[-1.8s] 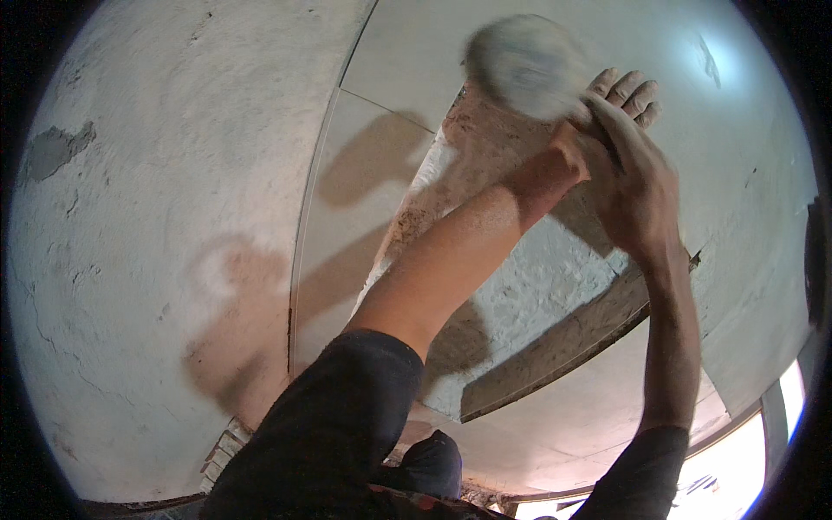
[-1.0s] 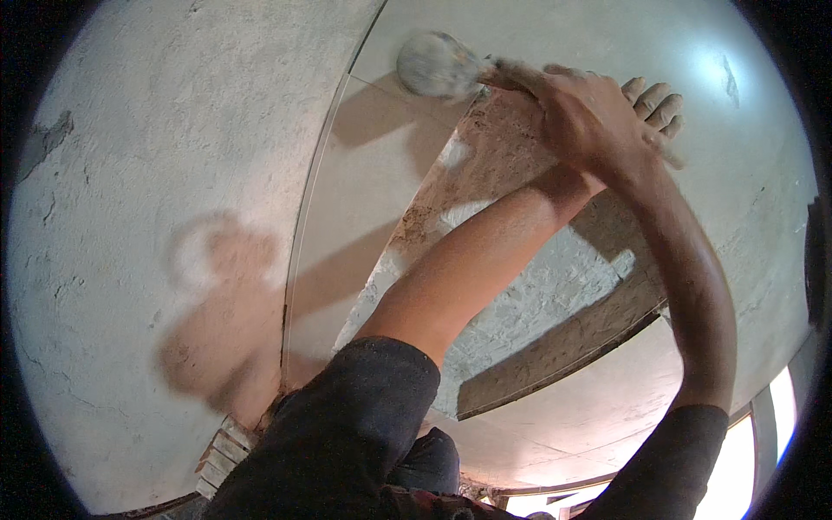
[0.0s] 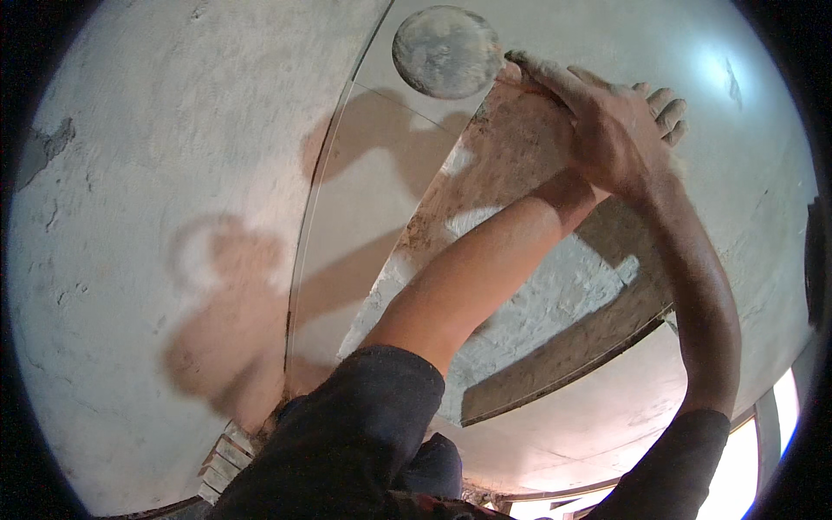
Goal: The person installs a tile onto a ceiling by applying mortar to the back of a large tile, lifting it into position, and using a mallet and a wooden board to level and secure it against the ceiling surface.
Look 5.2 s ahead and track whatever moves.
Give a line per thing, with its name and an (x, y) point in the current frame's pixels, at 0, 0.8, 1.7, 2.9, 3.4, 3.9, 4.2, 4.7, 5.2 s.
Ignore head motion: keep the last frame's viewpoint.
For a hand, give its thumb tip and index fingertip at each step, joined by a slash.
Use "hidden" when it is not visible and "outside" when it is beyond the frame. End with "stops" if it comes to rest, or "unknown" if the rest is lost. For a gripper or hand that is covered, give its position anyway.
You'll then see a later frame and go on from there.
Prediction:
rubber mallet: (451, 55) (445, 61) hidden hidden (778, 122) hidden hidden hidden (569, 8)
left hand: (673, 175)/(684, 123) (676, 169)/(686, 124) (643, 175)/(675, 130) (632, 170)/(679, 116) (627, 170)/(675, 112) (626, 166)/(672, 111) (630, 177)/(670, 111) (633, 175)/(679, 115) (641, 174)/(661, 129)
right hand: (570, 108)/(524, 60) (565, 97)/(524, 54) (673, 55)/(671, 24) (776, 198)/(783, 179) (785, 144)/(785, 150) (782, 123)/(780, 132) (764, 111)/(762, 112) (781, 185)/(773, 175) (639, 87)/(636, 55)

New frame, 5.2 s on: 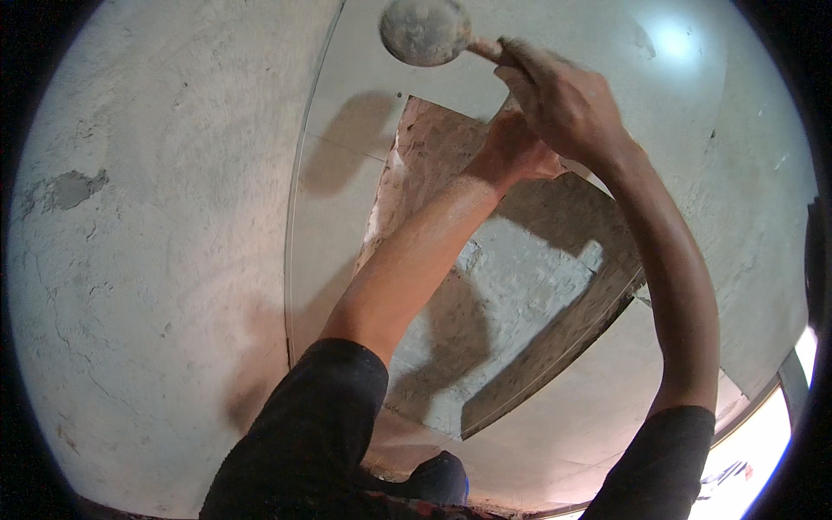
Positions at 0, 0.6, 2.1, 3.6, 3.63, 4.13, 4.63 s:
rubber mallet: (433, 32) (353, 40) (372, 79) (744, 177) (745, 182) (682, 222) (456, 272)
left hand: (570, 157)/(578, 108) (590, 154)/(594, 93) (592, 154)/(598, 97) (549, 145)/(585, 87) (549, 146)/(585, 87) (562, 161)/(578, 83) (557, 153)/(578, 78)
right hand: (511, 74)/(509, 47) (437, 74)/(444, 58) (441, 99)/(451, 85) (722, 198)/(723, 191) (719, 195)/(720, 190) (663, 267)/(651, 270) (457, 290)/(462, 272)

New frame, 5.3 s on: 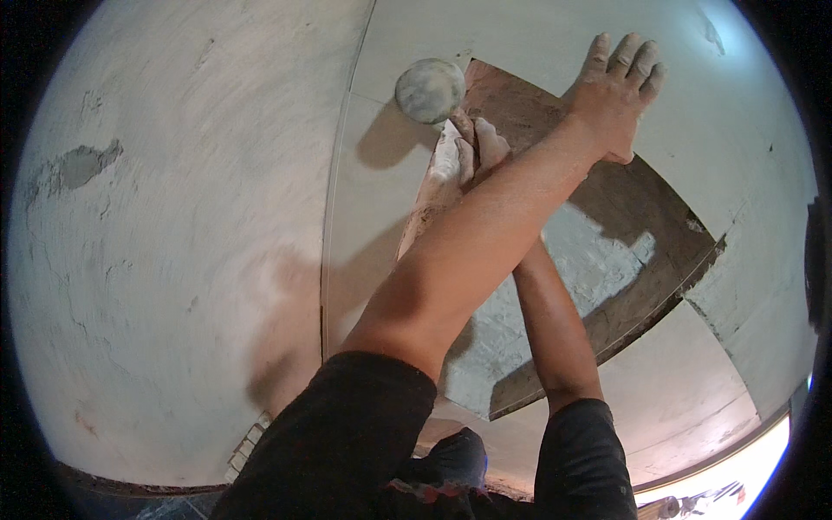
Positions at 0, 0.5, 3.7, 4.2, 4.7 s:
rubber mallet: (434, 95) (427, 110) outside stops
right hand: (456, 142)/(465, 124) (464, 150)/(471, 130) outside outside outside

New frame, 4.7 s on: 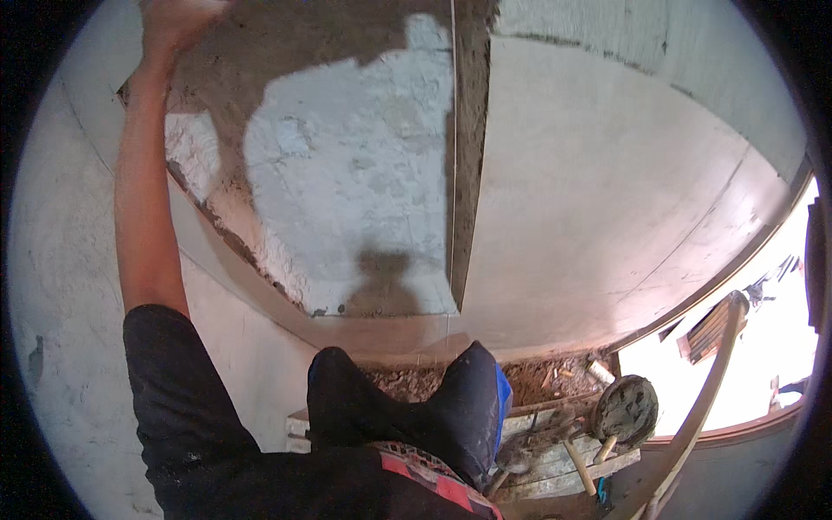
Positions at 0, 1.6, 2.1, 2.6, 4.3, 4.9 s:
long wooden board: (702, 406) (644, 328) (498, 208) (358, 128) (346, 153) (347, 119)

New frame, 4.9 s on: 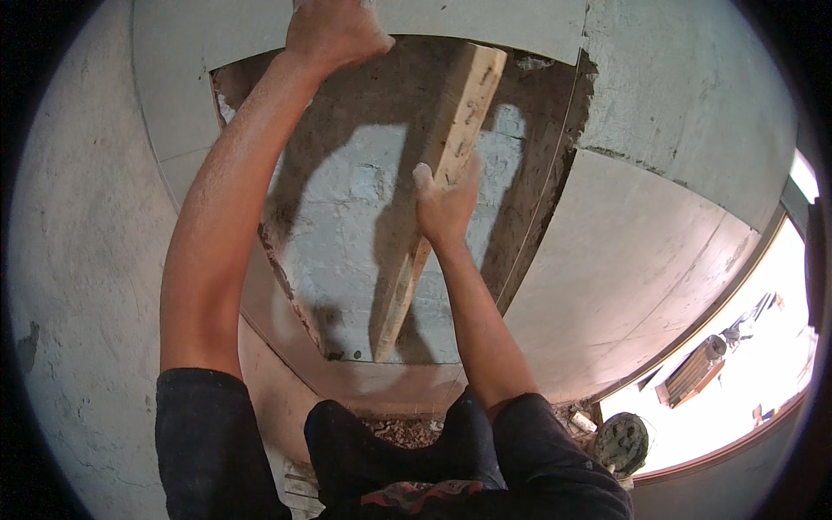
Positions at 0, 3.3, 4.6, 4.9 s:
long wooden board: (439, 182) (451, 195) (449, 186) (445, 186)
right hand: (421, 169)/(450, 151) (435, 168)/(469, 144) (511, 109)/(500, 98) (440, 90)/(449, 91)

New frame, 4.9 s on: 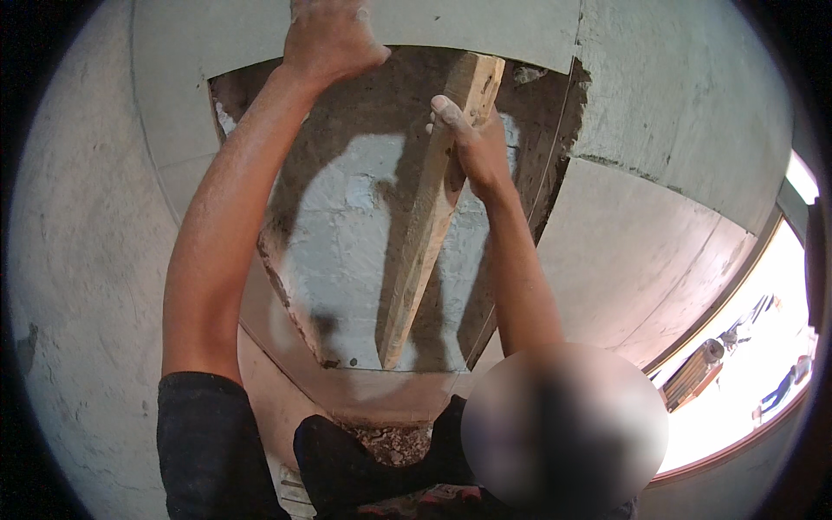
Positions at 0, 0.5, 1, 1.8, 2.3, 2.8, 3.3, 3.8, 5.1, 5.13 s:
rubber mallet: hidden hidden hidden hidden hidden hidden hidden (511, 504) (490, 387) (483, 376)
long wooden board: (439, 195) (438, 197) (436, 196) (428, 211) (434, 208) (428, 208) stops
left hand: (370, 40)/outside (375, 43)/outside (380, 46)/outside (387, 35)/outside (395, 44)/outside (389, 44)/outside (383, 45)/outside (368, 40)/outside (326, 52)/outside (314, 54)/outside
right hand: (435, 100)/(444, 101) (475, 84)/(469, 93) (452, 82)/(437, 89) (467, 102)/(471, 105) (498, 95)/(482, 103) (461, 76)/(452, 88) (440, 90)/(452, 90) (516, 430)/(527, 428) (495, 410)/(497, 409) (490, 400)/(492, 399)

